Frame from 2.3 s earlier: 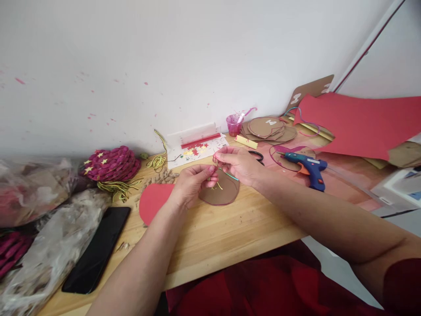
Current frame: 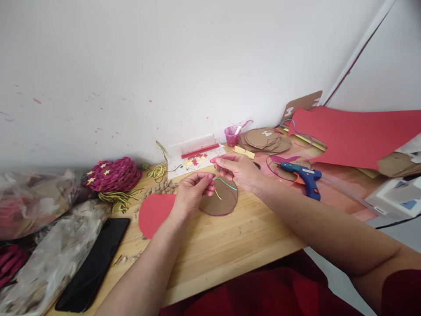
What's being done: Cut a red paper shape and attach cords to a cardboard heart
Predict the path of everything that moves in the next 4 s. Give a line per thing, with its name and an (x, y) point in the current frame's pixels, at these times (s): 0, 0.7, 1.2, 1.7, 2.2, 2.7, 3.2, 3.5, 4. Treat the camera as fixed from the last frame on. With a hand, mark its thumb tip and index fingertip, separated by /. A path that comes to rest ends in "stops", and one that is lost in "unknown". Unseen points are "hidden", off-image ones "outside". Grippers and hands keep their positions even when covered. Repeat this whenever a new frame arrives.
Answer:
short yellow cord: (214, 169) (212, 170) (215, 172) (214, 174) (214, 176) (214, 175) (212, 172) (207, 183) (210, 182)
left hand: (216, 175)/(214, 177) (210, 172)/(208, 174) (216, 175)/(212, 173) (215, 175)/(210, 172) (211, 176)/(208, 173) (211, 178)/(213, 175) (211, 176)/(209, 177) (204, 171)/(201, 172) (208, 173)/(206, 173)
right hand: (213, 159)/(214, 163) (213, 165)/(215, 166) (215, 161)/(220, 160) (215, 161)/(220, 158) (216, 162)/(220, 161) (218, 163)/(220, 162) (219, 158)/(221, 158) (209, 169)/(214, 176) (208, 169)/(211, 172)

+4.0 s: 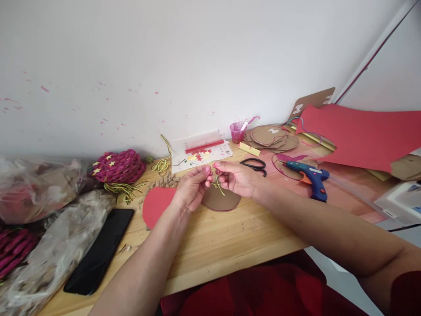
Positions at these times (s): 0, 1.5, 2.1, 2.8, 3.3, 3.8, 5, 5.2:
short yellow cord: (214, 177) (215, 173) (213, 176) (215, 175) (216, 173) (213, 173) (200, 173) (207, 175)
left hand: (213, 168)/(210, 168) (213, 172)/(213, 173) (212, 171)/(212, 172) (211, 171)/(211, 173) (212, 171)/(212, 171) (212, 169)/(212, 170) (191, 157)/(192, 165) (199, 159)/(199, 167)

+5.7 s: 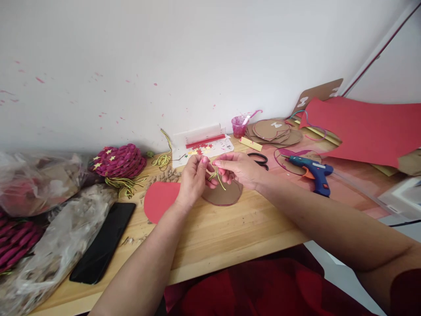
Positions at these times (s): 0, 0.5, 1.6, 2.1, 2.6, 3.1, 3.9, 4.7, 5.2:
short yellow cord: (211, 171) (216, 175) (216, 175) (220, 174) (215, 168) (213, 169) (212, 167) (207, 165) (206, 164)
left hand: (211, 157)/(209, 164) (224, 168)/(219, 170) (218, 165)/(212, 168) (223, 176)/(221, 171) (217, 167)/(211, 168) (214, 164)/(204, 163) (215, 163)/(206, 161) stops

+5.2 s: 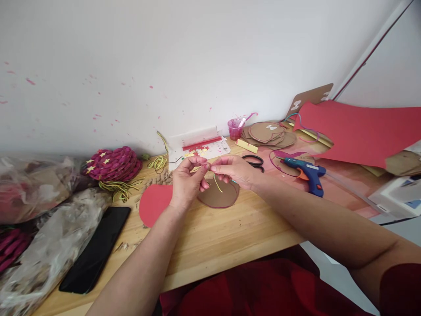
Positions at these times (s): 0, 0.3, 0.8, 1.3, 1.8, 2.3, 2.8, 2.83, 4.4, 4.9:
short yellow cord: (203, 167) (202, 167) (204, 168) (200, 172) (203, 174) (210, 174) (217, 171) stops
left hand: (211, 164)/(203, 162) (211, 164)/(205, 163) (210, 163)/(206, 166) (200, 159)/(196, 165) (204, 161)/(200, 166) (213, 163)/(213, 171) (221, 174)/(218, 177) (221, 174)/(218, 177) (214, 166)/(212, 165) (218, 168)/(217, 168)
right hand: (210, 168)/(214, 170) (211, 162)/(214, 166) (210, 165)/(215, 167) (208, 170)/(213, 171) (207, 169)/(213, 169) (213, 163)/(219, 166) (216, 157)/(222, 159) (216, 156)/(222, 159) unknown

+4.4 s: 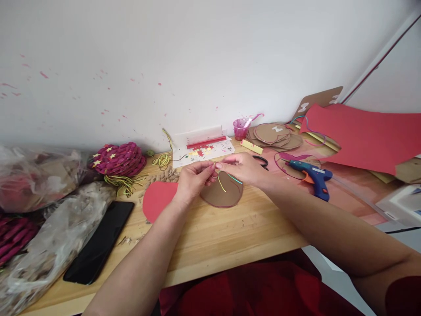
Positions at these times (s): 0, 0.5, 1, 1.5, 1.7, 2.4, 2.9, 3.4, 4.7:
short yellow cord: (216, 168) (219, 169) (221, 175) (221, 176) (219, 175) (218, 176) (218, 172) (221, 167) (220, 166)
left hand: (219, 165)/(216, 165) (223, 167)/(222, 167) (225, 176)/(226, 179) (220, 168)/(221, 161) (223, 170)/(224, 166) (214, 165)/(214, 160) (217, 166)/(219, 167) (223, 172)/(223, 174) (220, 167)/(221, 168)

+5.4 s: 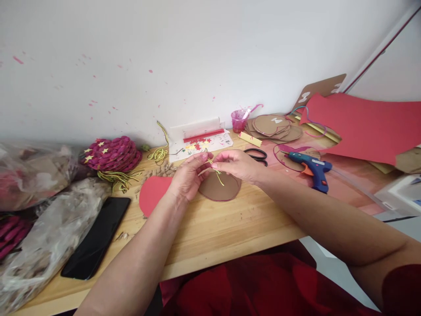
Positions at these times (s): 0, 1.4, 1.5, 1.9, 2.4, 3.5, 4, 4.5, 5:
short yellow cord: (211, 165) (207, 162) (207, 162) (207, 160) (205, 160) (204, 159) (204, 159) (207, 155) (208, 164)
left hand: (209, 153)/(208, 154) (201, 151)/(202, 150) (203, 151)/(202, 151) (200, 151)/(202, 150) (195, 151)/(195, 150) (195, 150)/(194, 149) (200, 150)/(197, 153) (204, 153)/(201, 155) (207, 155)/(209, 157)
right hand: (209, 167)/(214, 168) (212, 162)/(211, 163) (211, 164)/(210, 164) (211, 167)/(215, 166) (215, 165)/(215, 165) (215, 165)/(215, 165) (222, 157)/(221, 158) (217, 154)/(220, 153) (212, 159)/(218, 159)

